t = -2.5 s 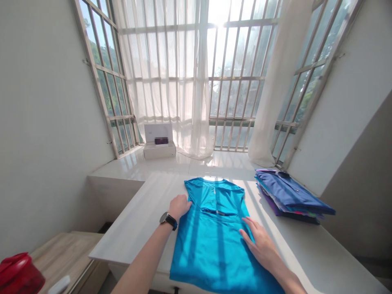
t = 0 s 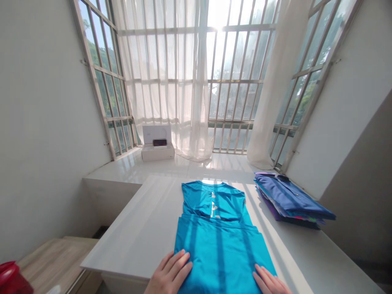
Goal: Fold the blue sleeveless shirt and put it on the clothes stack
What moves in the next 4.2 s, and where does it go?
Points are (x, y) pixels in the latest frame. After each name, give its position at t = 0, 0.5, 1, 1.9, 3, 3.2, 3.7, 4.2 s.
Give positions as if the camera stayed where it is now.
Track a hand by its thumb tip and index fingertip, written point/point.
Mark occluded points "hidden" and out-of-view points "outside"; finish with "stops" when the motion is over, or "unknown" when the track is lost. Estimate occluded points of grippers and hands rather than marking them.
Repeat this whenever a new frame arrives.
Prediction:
turquoise blue sleeveless shirt: (217, 238) (222, 254) (226, 257) (215, 232) (209, 221) (205, 217) (214, 224) (218, 222)
left hand: outside/(193, 264) outside/(184, 292) (179, 245)/(177, 258) (186, 200)/(184, 202) (193, 208)/(194, 200) (190, 206)/(189, 199) (203, 249)/(205, 225) (220, 247)/(219, 225)

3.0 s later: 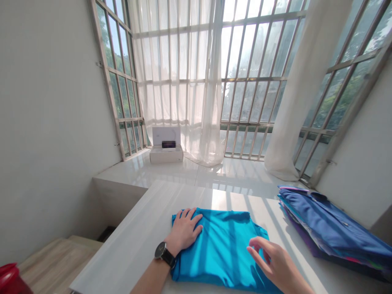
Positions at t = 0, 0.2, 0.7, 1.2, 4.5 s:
turquoise blue sleeveless shirt: (220, 247) (215, 239) (227, 252) (232, 249) (235, 249)
left hand: (201, 225)/(203, 216) (198, 222)/(197, 213) (214, 289)/(216, 254) (236, 290)/(234, 255) outside
right hand: (247, 247)/(250, 250) (243, 248)/(241, 242) (241, 243)/(241, 229) (246, 259)/(242, 240) unknown

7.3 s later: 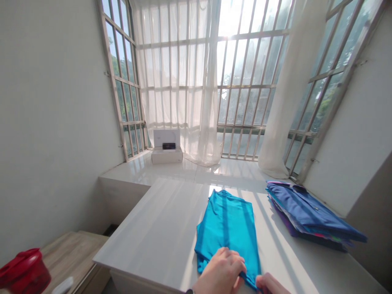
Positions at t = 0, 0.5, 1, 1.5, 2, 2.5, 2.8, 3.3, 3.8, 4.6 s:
left hand: (244, 279)/(245, 274) (211, 271)/(217, 261) (198, 269)/(200, 269) (198, 271)/(200, 265) (201, 271)/(211, 263) (206, 271)/(210, 269) (211, 250)/(216, 253) (216, 245)/(212, 243) (206, 242)/(208, 224) (205, 255)/(208, 252)

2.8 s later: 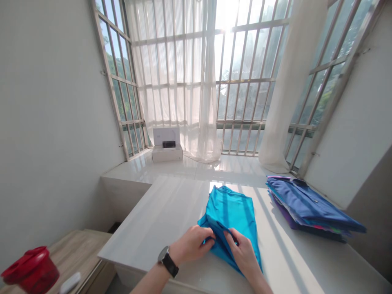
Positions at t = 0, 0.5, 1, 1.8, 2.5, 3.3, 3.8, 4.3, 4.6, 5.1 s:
turquoise blue sleeveless shirt: (232, 223) (233, 223) (232, 224) (228, 225) (225, 232) (223, 235) (220, 235) (209, 234) (207, 230) (205, 227)
left hand: (212, 244)/(216, 247) (217, 239)/(212, 238) (207, 237)/(209, 219) (206, 249)/(208, 246) (215, 259)/(224, 250) (189, 235)/(195, 226) (195, 232)/(196, 214) (198, 231)/(196, 213) (203, 228)/(204, 212) (220, 274)/(222, 259)
right hand: (224, 230)/(227, 242) (222, 235)/(221, 242) (222, 253)/(210, 243) unknown

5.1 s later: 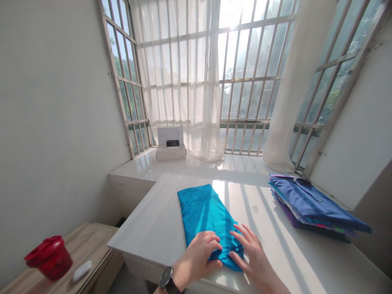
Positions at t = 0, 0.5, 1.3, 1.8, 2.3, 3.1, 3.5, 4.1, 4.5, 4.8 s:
left hand: (221, 266)/(223, 252) (209, 260)/(212, 250) (203, 237)/(207, 239) (204, 240)/(207, 239) (215, 227)/(212, 234) (214, 226)/(212, 234) (216, 238)/(219, 229) (203, 253)/(213, 244) (201, 255)/(212, 251) (191, 253)/(202, 252)
right hand: (232, 249)/(230, 235) (231, 260)/(222, 242) (231, 255)/(226, 244) (230, 238)/(228, 240) (235, 225)/(233, 221) (217, 246)/(213, 246) (217, 241)/(216, 248) (223, 241)/(222, 243) unknown

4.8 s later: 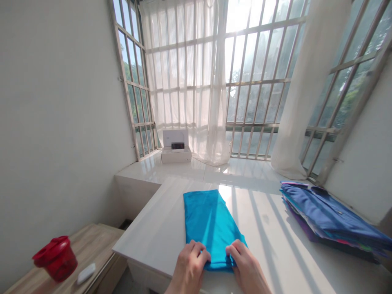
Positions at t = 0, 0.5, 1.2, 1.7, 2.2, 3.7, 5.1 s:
left hand: (198, 264)/(209, 264) (206, 279)/(209, 269) (204, 261)/(210, 263) (198, 262)/(210, 263) (193, 262)/(201, 260) (199, 250)/(204, 251) (195, 261)/(204, 260)
right hand: (242, 267)/(228, 261) (243, 270)/(226, 258) (237, 268)/(225, 258) (234, 266)/(226, 260) (234, 265)/(227, 259) (212, 260)/(203, 259) (220, 260)/(217, 263)

